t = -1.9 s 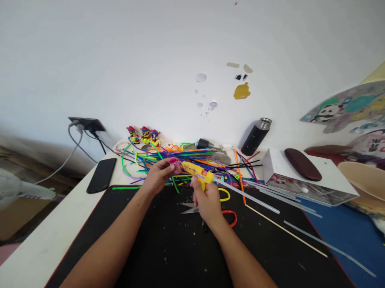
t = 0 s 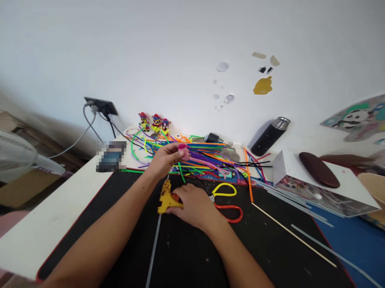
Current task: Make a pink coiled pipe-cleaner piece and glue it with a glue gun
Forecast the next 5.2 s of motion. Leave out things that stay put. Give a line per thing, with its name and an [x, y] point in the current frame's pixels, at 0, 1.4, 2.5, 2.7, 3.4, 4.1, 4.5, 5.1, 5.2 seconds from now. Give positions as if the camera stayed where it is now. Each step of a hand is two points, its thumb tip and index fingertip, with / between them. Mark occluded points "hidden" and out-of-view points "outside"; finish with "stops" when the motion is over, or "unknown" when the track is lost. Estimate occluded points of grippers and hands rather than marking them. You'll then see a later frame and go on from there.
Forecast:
pink coiled pipe-cleaner piece: [182, 149] [198, 162] [196, 160] [196, 160] [195, 160] stops
left hand: [186, 152]/[185, 147] [202, 167]/[201, 161] [202, 164]/[198, 159] [202, 164]/[198, 159] [198, 163]/[197, 158] [196, 163]/[196, 158] stops
right hand: [166, 210]/[173, 199] [206, 165]/[201, 163] [202, 168]/[198, 161] [201, 168]/[197, 161] [198, 170]/[195, 160] [195, 172]/[196, 161] [195, 173]/[196, 160] [193, 175]/[195, 161] [192, 175]/[194, 161]

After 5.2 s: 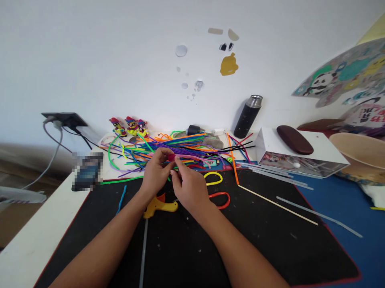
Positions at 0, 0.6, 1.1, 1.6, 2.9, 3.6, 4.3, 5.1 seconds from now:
left hand: [176, 160]/[173, 156] [176, 160]/[176, 157] [178, 159]/[173, 156] [178, 159]/[171, 155] [184, 164]/[177, 158] [183, 164]/[176, 158] [179, 157]/[178, 159] [178, 158]/[175, 153]
right hand: [173, 172]/[175, 158] [174, 172]/[174, 157] [173, 172]/[173, 157] [170, 173]/[165, 164] [183, 157]/[184, 159] [179, 157]/[178, 164] [182, 156]/[181, 160] [181, 156]/[181, 159]

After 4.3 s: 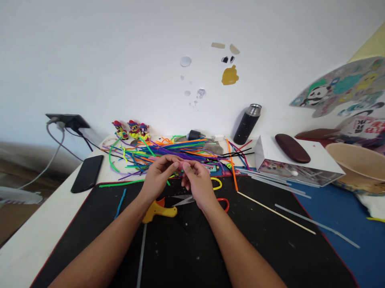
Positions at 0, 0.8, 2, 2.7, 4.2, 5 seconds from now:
left hand: [180, 162]/[179, 164] [180, 163]/[176, 158] [179, 164]/[177, 156] [181, 165]/[177, 155] [181, 165]/[171, 149] [182, 165]/[174, 152]

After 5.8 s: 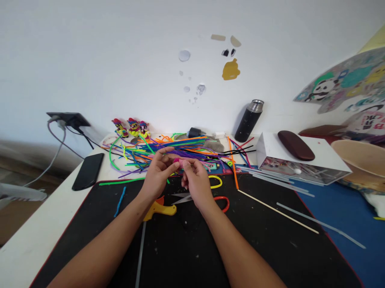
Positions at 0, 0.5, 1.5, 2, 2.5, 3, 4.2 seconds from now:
left hand: [180, 162]/[173, 149] [180, 162]/[174, 150] [180, 163]/[173, 150] [180, 163]/[173, 150] [180, 162]/[173, 149] [181, 167]/[177, 152] [165, 153]/[160, 155]
right hand: [183, 159]/[181, 162] [183, 160]/[181, 162] [183, 160]/[182, 164] [183, 160]/[182, 163] [181, 160]/[179, 163] [179, 161]/[179, 165] [183, 158]/[186, 169]

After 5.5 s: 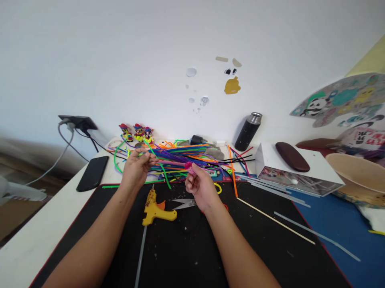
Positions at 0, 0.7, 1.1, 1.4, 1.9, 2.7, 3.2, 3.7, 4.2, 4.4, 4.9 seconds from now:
pink coiled pipe-cleaner piece: [188, 166] [187, 167] [186, 167] [186, 167] [185, 168] [185, 168] [184, 169] [179, 170] stops
left hand: [152, 153]/[145, 151] [158, 155]/[155, 154] [159, 158]/[156, 157] [160, 158]/[156, 157] [161, 156]/[158, 155] [158, 157]/[151, 165] [178, 173]/[179, 160] [181, 174]/[183, 169] [181, 171]/[180, 167] stops
right hand: [192, 163]/[193, 173] [189, 163]/[193, 174] [188, 164]/[192, 174] [188, 164]/[192, 174] [188, 164]/[192, 174] [188, 164]/[191, 174] [186, 164]/[189, 174] [182, 167]/[182, 174] [182, 166]/[180, 173] [182, 166]/[181, 175] [184, 165]/[182, 177]

